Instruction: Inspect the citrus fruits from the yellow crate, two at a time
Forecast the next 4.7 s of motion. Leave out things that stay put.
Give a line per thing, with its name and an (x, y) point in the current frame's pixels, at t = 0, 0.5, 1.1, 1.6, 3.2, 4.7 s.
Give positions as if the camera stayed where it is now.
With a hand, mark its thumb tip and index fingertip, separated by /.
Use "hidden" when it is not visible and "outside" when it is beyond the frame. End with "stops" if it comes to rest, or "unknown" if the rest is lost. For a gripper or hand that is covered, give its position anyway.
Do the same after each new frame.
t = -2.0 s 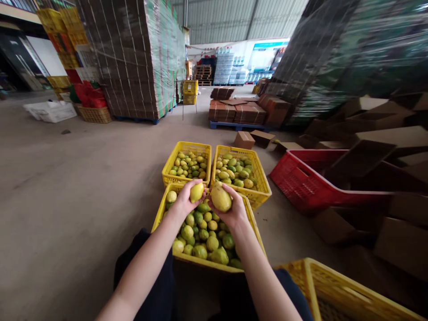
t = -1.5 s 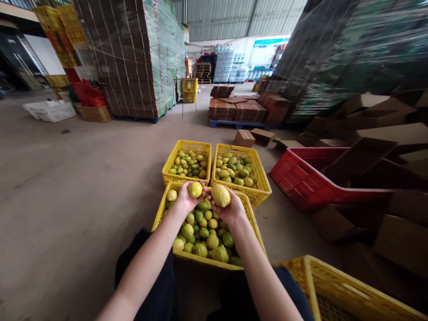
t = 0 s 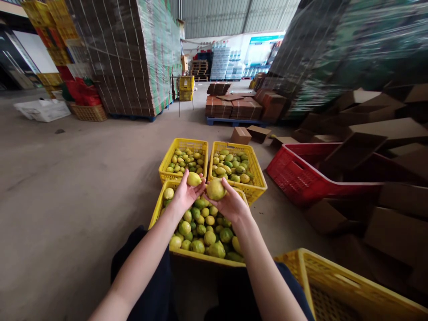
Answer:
small yellow lemon: (194, 180) (193, 176) (191, 176) (197, 175) (199, 188) (195, 182)
large yellow lemon: (216, 189) (221, 183) (221, 183) (225, 179) (222, 189) (222, 189)
left hand: (190, 169)/(198, 173) (203, 180)/(197, 171) (201, 176)/(192, 171) (204, 176)/(200, 169) (201, 176)/(201, 178) (192, 176)/(201, 176)
right hand: (220, 179)/(215, 180) (210, 186)/(219, 176) (210, 186)/(225, 177) (224, 178)/(227, 172) (223, 176)/(219, 180) (224, 177)/(216, 179)

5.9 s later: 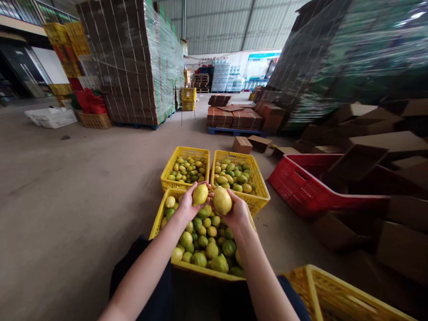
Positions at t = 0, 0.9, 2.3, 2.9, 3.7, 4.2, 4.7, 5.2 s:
left hand: (199, 182)/(206, 182) (196, 183)/(203, 184) (198, 183)/(200, 188) (196, 183)/(201, 183) (193, 184)/(195, 179) (195, 183)/(199, 179) stops
right hand: (225, 188)/(219, 188) (222, 188)/(215, 188) (217, 193)/(213, 191) (222, 188)/(217, 185) (226, 186)/(218, 183) (232, 188)/(223, 182) stops

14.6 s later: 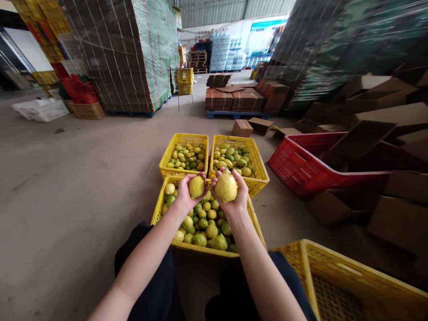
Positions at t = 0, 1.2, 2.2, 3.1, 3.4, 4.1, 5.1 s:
large yellow lemon: (226, 187) (223, 186) (247, 190) (207, 233) (232, 160) hidden hidden
large green lemon: hidden hidden (227, 227) (227, 227) (227, 227) (227, 227) (212, 203)
left hand: (196, 176)/(200, 172) (195, 176)/(199, 172) (186, 177)/(186, 175) (176, 202)/(173, 195) (173, 201)/(171, 194) (176, 201)/(174, 197) (179, 199)/(174, 196)
right hand: (232, 171)/(225, 168) (231, 176)/(224, 170) (253, 180)/(247, 172) (206, 214)/(203, 216) (249, 159)/(240, 164) (224, 224)/(225, 219) (216, 203)/(216, 206)

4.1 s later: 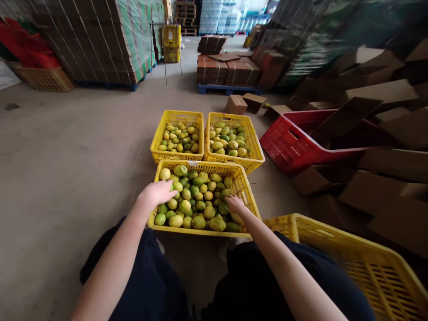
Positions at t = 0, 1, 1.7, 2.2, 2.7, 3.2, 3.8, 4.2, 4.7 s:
large green lemon: (223, 207) (212, 188) (185, 167) (178, 164) (161, 161) (158, 163) (180, 158) (192, 166) (212, 177)
small green lemon: hidden hidden hidden hidden hidden hidden (224, 175) (232, 168) (229, 175)
left hand: (177, 191)/(173, 185) (181, 188)/(173, 184) (177, 153)/(186, 151) (170, 151)/(177, 150) (152, 148)/(161, 149) (151, 149)/(159, 149) (169, 151)/(176, 148) (184, 151)/(191, 151) (204, 159)/(218, 167)
right hand: (222, 204)/(222, 199) (217, 187)/(217, 190) (207, 184)/(205, 168) (221, 213)/(222, 210) unknown

